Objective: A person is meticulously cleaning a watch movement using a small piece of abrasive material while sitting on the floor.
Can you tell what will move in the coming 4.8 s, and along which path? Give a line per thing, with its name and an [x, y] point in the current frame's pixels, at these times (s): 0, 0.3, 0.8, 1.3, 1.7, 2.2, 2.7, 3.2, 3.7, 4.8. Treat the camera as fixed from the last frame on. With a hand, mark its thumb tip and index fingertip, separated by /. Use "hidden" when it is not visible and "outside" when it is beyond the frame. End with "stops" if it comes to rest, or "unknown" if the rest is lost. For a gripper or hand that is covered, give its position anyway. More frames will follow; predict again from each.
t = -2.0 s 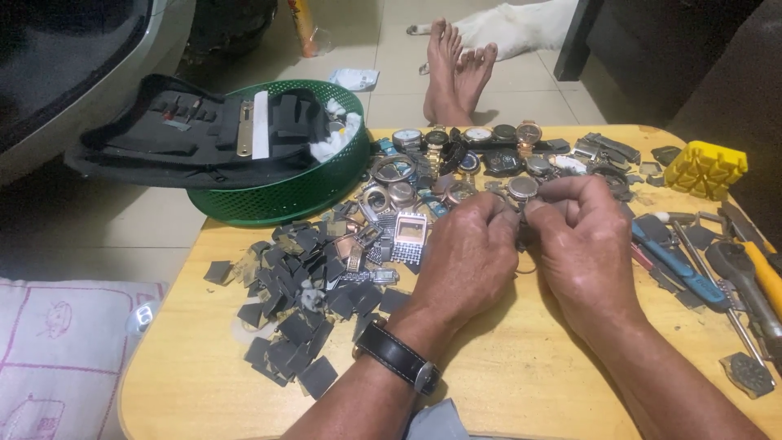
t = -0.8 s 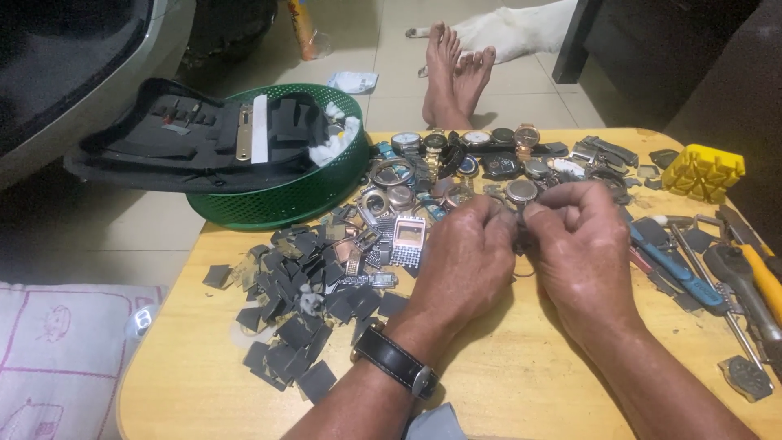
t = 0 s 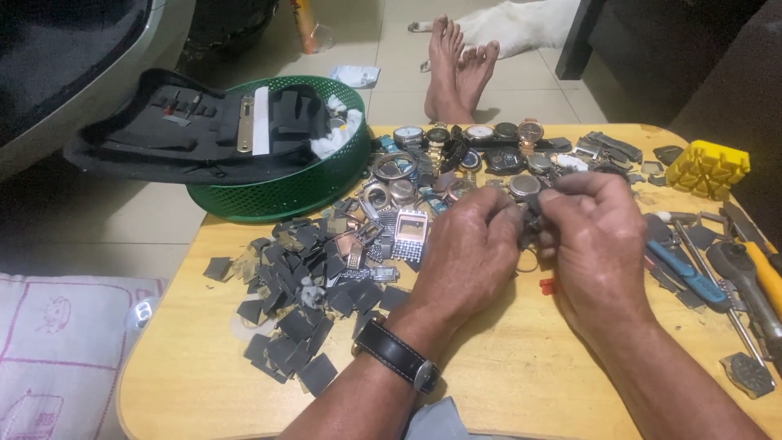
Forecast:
small dark sandpaper piece: [535, 202] [534, 201] [552, 189] [525, 197] [526, 197] [520, 199] [526, 200] [525, 201] [522, 203] [517, 206]
left hand: [512, 212]/[520, 232] [516, 216]/[520, 232] [509, 208]/[523, 223] [502, 205]/[518, 224] [502, 208]/[516, 228] [499, 206]/[512, 231] [510, 213]/[523, 239] [508, 214]/[528, 235] [505, 210]/[522, 234] [499, 203]/[514, 225]
right hand: [547, 203]/[562, 178] [542, 198]/[554, 181] [562, 194]/[568, 172] [530, 208]/[533, 185] [533, 209]/[534, 188] [533, 209]/[530, 191] [537, 204]/[541, 188] [535, 205]/[536, 189] [532, 208]/[531, 195] [524, 208]/[524, 197]

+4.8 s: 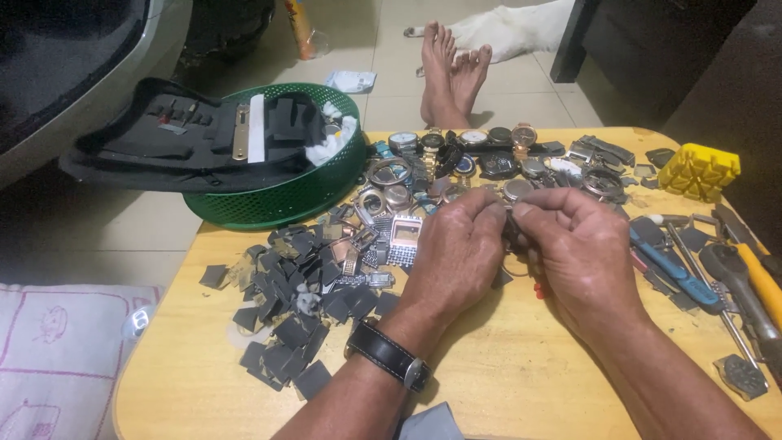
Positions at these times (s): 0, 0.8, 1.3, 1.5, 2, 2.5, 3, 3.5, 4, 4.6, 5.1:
left hand: [495, 208]/[510, 230] [499, 212]/[515, 235] [505, 216]/[524, 236] [506, 218]/[525, 237] [505, 219]/[524, 236] [506, 217]/[527, 233] [507, 218]/[527, 234] [502, 220]/[518, 243] [503, 215]/[520, 237] [508, 218]/[527, 240] [503, 218]/[518, 242]
right hand: [520, 213]/[519, 201] [527, 213]/[526, 202] [530, 208]/[531, 192] [532, 206]/[532, 194] [532, 204]/[533, 193] [532, 204]/[534, 191] [533, 203]/[533, 191] [528, 208]/[528, 197] stops

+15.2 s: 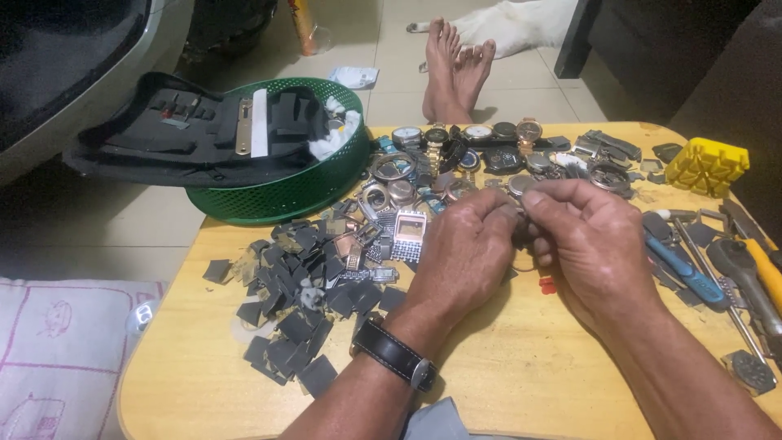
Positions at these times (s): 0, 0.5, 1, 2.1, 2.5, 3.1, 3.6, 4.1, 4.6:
right hand: [534, 201]/[533, 191] [536, 207]/[522, 188] [538, 205]/[538, 193] [538, 205]/[547, 182] [536, 206]/[551, 184] stops

